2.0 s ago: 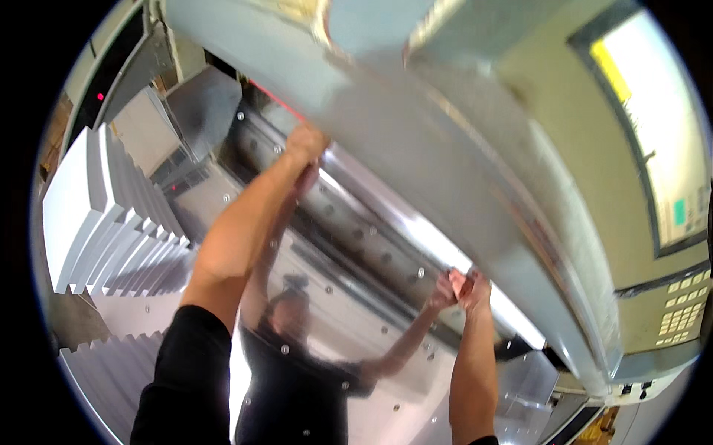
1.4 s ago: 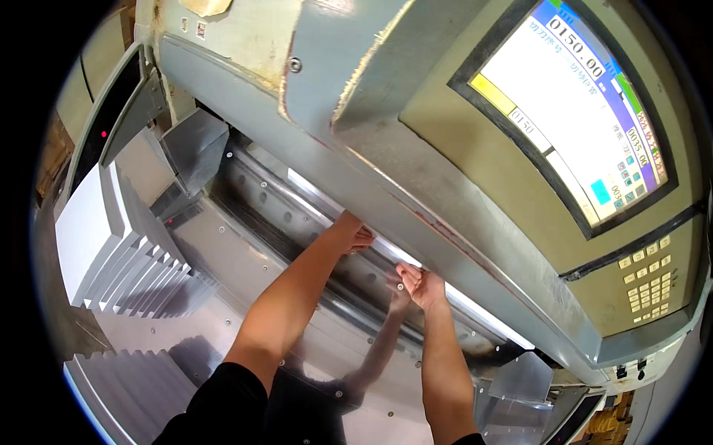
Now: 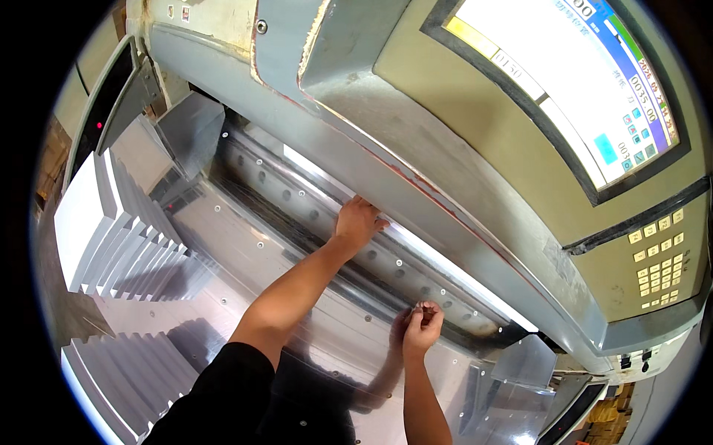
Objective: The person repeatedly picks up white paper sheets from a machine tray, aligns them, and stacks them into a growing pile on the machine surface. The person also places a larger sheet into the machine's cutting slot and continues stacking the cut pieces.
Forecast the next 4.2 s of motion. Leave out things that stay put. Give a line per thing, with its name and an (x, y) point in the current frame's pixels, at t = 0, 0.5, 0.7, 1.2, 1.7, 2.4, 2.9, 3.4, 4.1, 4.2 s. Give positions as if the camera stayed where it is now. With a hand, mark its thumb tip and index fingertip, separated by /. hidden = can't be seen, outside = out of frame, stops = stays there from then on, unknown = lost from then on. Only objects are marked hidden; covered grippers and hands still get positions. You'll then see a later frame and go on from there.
wide stack of large white sheets: (412, 241) (412, 238) (413, 235) (430, 215) stops
left hand: (383, 223)/(378, 210) (384, 218)/(376, 207) (384, 218)/(374, 209) (350, 194)/(342, 196) (301, 148)/(304, 151) (317, 159)/(316, 170) (323, 334)/(324, 334) (201, 405)/(207, 405) (153, 361)/(163, 351) (152, 361)/(163, 351)
right hand: (419, 309)/(425, 304) (420, 309)/(425, 305) (420, 307)/(426, 304) (420, 308)/(427, 303) (420, 309)/(426, 303) (378, 375)/(387, 368) (423, 426)/(423, 425) outside outside outside

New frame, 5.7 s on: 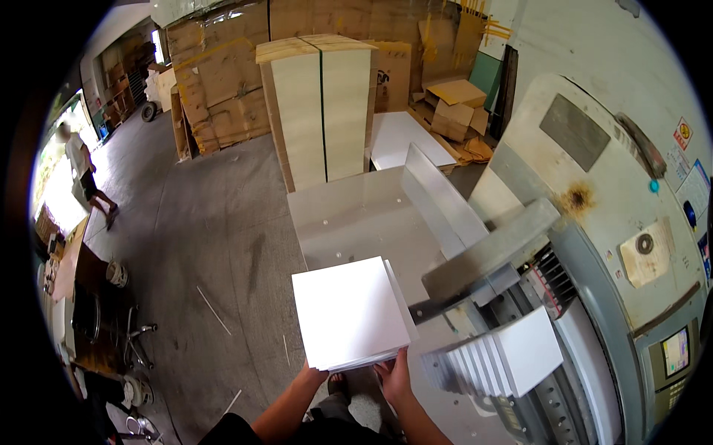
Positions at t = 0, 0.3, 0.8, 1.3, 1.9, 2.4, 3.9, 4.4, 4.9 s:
staggered stack of cut white paper: (351, 315) (329, 229) (336, 181) (351, 190) stops
staggered stack of cut white paper: (510, 356) (510, 356) (510, 356) (512, 352) (495, 365) (414, 356) (350, 268) stops
left hand: (325, 332)/(332, 325) (306, 271)/(313, 269) (305, 217)/(312, 219) (406, 347)/(410, 329) (426, 375)/(428, 351) (364, 364)/(363, 346) (358, 374)/(362, 373) (391, 398)/(377, 398) (397, 407)/(381, 408)
right hand: (405, 347)/(390, 342) (382, 284)/(373, 288) (358, 254)/(361, 259) (496, 397)/(483, 391) (491, 384)/(478, 376) (422, 380)/(413, 371) outside outside outside

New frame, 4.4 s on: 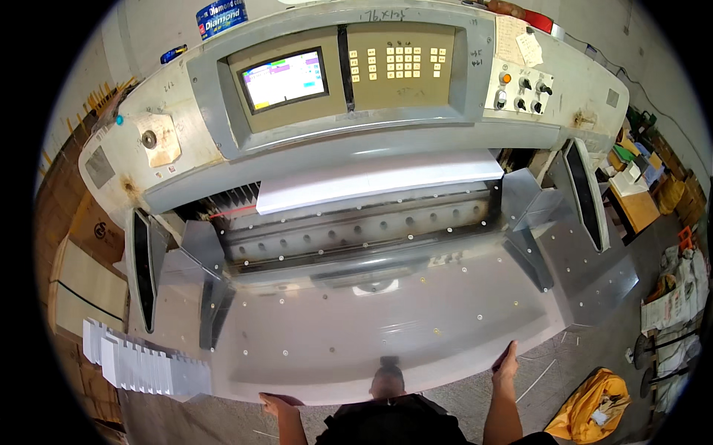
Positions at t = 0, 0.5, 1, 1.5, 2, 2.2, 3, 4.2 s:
left hand: (255, 389)/(265, 396) (259, 390)/(272, 399) (262, 392)/(271, 401) (263, 392)/(272, 402) (262, 392)/(272, 401) (262, 390)/(273, 400) (259, 390)/(270, 401) (282, 393)/(273, 402)
right hand: (515, 341)/(505, 346) (518, 339)/(501, 351) (518, 339)/(503, 350) (518, 339)/(505, 352) (518, 339)/(503, 353) (518, 339)/(503, 356) (515, 341)/(501, 358) (522, 339)/(518, 357)

